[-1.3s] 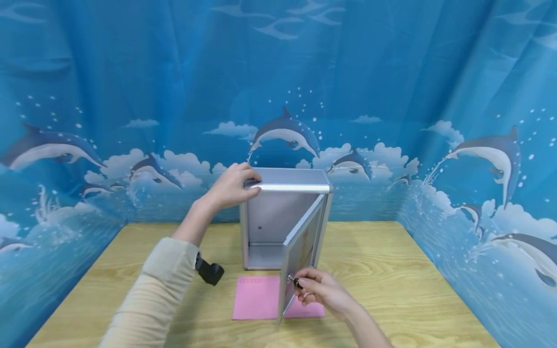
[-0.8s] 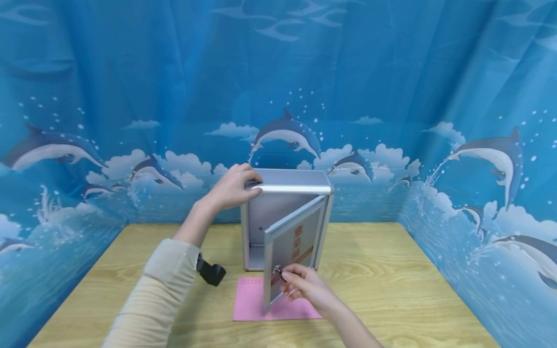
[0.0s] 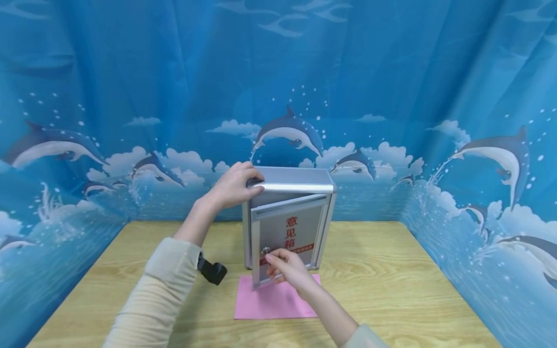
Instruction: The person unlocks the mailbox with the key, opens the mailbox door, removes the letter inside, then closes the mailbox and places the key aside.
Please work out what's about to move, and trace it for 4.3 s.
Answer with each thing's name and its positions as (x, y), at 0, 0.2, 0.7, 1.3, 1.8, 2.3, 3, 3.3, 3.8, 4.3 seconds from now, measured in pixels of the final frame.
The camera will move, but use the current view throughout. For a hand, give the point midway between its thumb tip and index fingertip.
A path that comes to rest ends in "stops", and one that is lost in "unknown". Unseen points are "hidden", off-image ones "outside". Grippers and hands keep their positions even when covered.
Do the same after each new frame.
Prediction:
key with black head: (267, 254) (266, 252) (263, 244) (263, 238) stops
right hand: (265, 258) (263, 255) (260, 247) stops

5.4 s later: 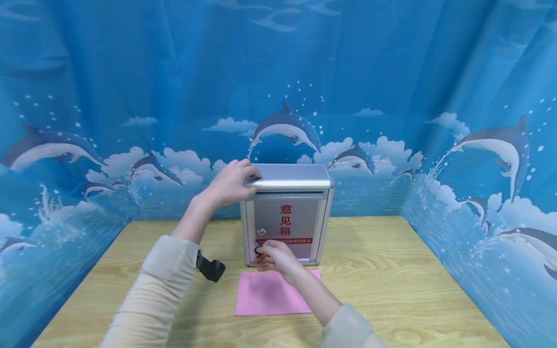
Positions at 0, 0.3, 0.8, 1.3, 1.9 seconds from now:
key with black head: (259, 249) (269, 257) (299, 265) (324, 278) (331, 284)
right hand: (256, 252) (268, 260) (300, 273) (326, 281) (334, 288)

